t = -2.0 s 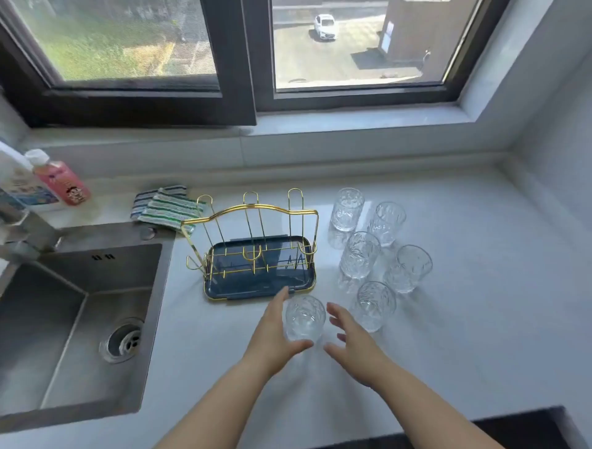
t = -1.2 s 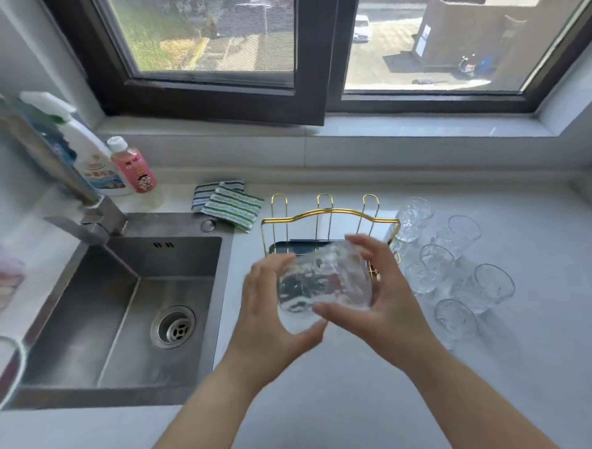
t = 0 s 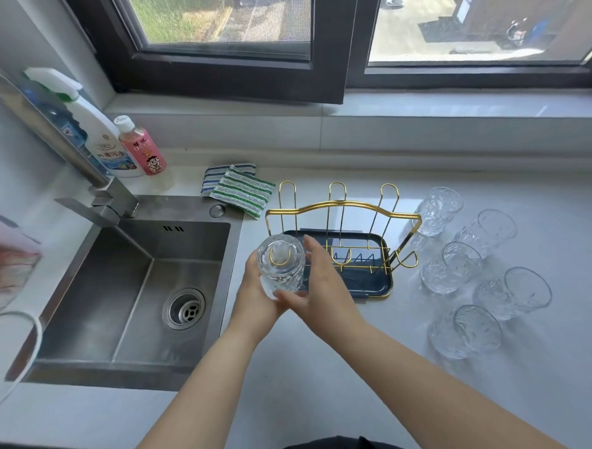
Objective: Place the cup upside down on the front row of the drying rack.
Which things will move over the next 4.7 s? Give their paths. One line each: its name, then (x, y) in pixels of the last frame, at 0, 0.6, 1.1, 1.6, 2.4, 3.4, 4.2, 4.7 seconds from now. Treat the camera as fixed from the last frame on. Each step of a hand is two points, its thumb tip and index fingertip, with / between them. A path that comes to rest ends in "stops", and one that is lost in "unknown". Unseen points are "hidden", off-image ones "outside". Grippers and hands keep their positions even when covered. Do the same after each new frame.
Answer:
clear patterned glass cup: (465, 331) (465, 331) (471, 328) (440, 299) (339, 250) (336, 264) stops
clear patterned glass cup: (513, 293) (513, 293) (513, 293) (513, 293) (513, 293) (513, 293) (515, 292) (538, 289)
left hand: (302, 290)/(273, 248) (433, 370)/(416, 308) (489, 356)/(471, 304) (460, 339)/(419, 268) (338, 278)/(319, 228) (376, 291)/(345, 235) (527, 316)/(499, 265) (562, 318)/(539, 268)
right hand: (276, 290)/(302, 234) (447, 355)/(473, 321) (486, 367)/(488, 323) (475, 300)/(439, 273) (330, 275)/(342, 214) (379, 299)/(390, 251) (520, 315)/(534, 272) (557, 322)/(533, 276)

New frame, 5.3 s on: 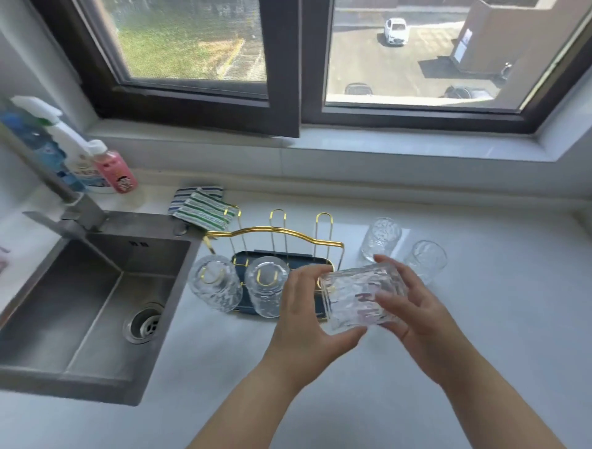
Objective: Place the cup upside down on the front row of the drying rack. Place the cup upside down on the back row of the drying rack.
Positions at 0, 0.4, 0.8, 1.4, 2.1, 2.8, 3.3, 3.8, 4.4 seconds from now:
clear patterned glass cup: (363, 296) (336, 278) (327, 281) stops
clear patterned glass cup: (387, 293) (387, 293) (387, 293) (387, 293) (387, 291) (415, 282) (413, 245) (340, 192) (327, 217)
left hand: (364, 328)/(339, 268) (336, 307)/(322, 241) (319, 300)/(314, 246) (376, 333)/(376, 287) (398, 312)/(376, 268) (438, 302)/(416, 262) (413, 275)/(388, 224) (339, 221)/(337, 176) (322, 239)/(318, 205)
right hand: (367, 301)/(371, 257) (319, 305)/(333, 248) (306, 302)/(329, 252) (380, 299)/(391, 273) (399, 319)/(407, 285) (409, 312)/(417, 271) (428, 260)/(423, 222) (331, 215)/(348, 165) (317, 237)/(325, 196)

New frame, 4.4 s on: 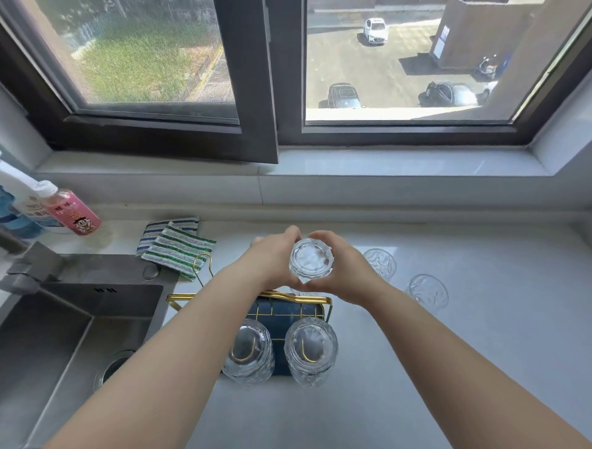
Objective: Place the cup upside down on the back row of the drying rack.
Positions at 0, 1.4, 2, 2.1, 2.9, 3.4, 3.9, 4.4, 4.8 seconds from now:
clear patterned glass cup: (426, 293) (430, 296) (415, 297) (416, 296) (416, 280) (279, 218) (254, 251) (254, 263) (258, 272)
left hand: (306, 287)/(299, 247) (433, 315)/(410, 266) (436, 318)/(417, 277) (437, 317)/(419, 278) (447, 322)/(416, 247) (285, 256)/(267, 183) (254, 276)/(253, 235) (252, 277)/(251, 238) (258, 264)/(258, 216)
right hand: (300, 287)/(308, 235) (428, 318)/(446, 280) (419, 318)/(429, 283) (420, 318)/(426, 284) (446, 286)/(411, 258) (259, 254)/(260, 179) (235, 274)/(250, 224) (246, 281)/(251, 240) (286, 269)/(296, 220)

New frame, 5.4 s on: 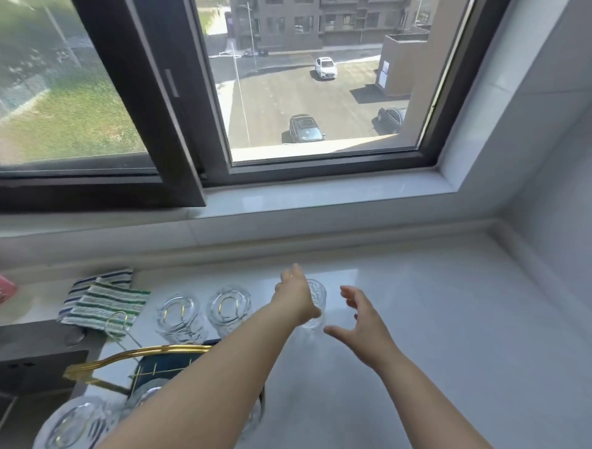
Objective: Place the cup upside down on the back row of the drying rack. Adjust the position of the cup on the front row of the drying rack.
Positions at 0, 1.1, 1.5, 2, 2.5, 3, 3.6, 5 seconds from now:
clear patterned glass cup: (76, 426) (76, 426) (76, 426) (76, 426) (76, 426) (76, 426) (76, 426) (102, 422)
clear patterned glass cup: (311, 302) (290, 284) (138, 285) (76, 292) (117, 316) (121, 321) stops
left hand: (321, 312)/(294, 263) (283, 316)/(270, 264) (140, 331)/(128, 235) (79, 327)/(58, 278) (117, 341)/(104, 304) (124, 349)/(110, 310) (46, 395)/(45, 377) outside/(56, 384)
right hand: (322, 330)/(338, 288) (299, 288)/(292, 263) (102, 339)/(120, 250) (39, 331)/(78, 260) (87, 345)/(112, 291) (93, 355)/(123, 297) (55, 364)/(73, 321) outside/(106, 373)

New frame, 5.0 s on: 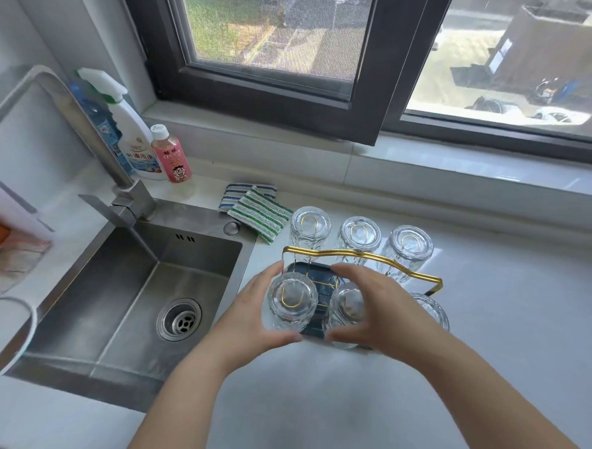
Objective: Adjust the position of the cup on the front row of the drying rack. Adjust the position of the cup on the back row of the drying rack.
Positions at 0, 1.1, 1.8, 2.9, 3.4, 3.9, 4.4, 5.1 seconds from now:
clear patterned glass cup: (292, 301) (287, 313) stops
clear patterned glass cup: (346, 313) (357, 309) (361, 305) stops
clear patterned glass cup: (427, 315) (427, 315) (420, 326) (420, 323) (418, 323) (414, 329) stops
clear patterned glass cup: (407, 250) (407, 250) (407, 250) (407, 250) (407, 250) (407, 250) (415, 245) (421, 241)
left hand: (307, 336)/(290, 257) (360, 323)/(358, 269) (422, 351)/(423, 272) (436, 345)/(436, 278) (432, 348)/(432, 278) (431, 260)/(432, 222) (403, 264)/(408, 221) (401, 265)/(408, 213)
right hand: (325, 337)/(329, 262) (341, 333)/(356, 282) (422, 364)/(441, 293) (416, 355)/(434, 303) (414, 358)/(436, 302) (451, 272)/(465, 239) (401, 269)/(417, 213) (403, 269)/(419, 212)

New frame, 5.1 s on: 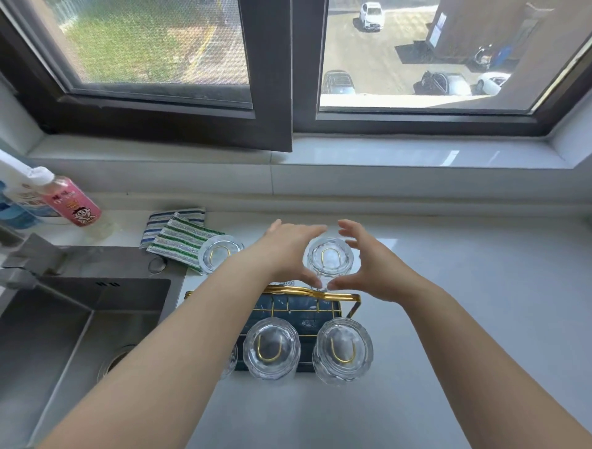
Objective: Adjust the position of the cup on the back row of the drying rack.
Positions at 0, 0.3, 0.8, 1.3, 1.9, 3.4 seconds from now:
clear patterned glass cup: (329, 259) (317, 255) stops
clear patterned glass cup: (280, 261) (280, 261) (272, 257) (274, 256) (274, 257) (271, 278)
left hand: (324, 283)/(327, 222) (274, 280)/(274, 216) (270, 278)/(271, 236) (273, 276)/(273, 234) (272, 275)/(273, 234) (217, 284)/(216, 237)
right hand: (324, 287)/(336, 221) (290, 276)/(289, 222) (266, 282)/(271, 233) (267, 283)/(272, 231) (267, 281)/(272, 230) (221, 280)/(220, 233)

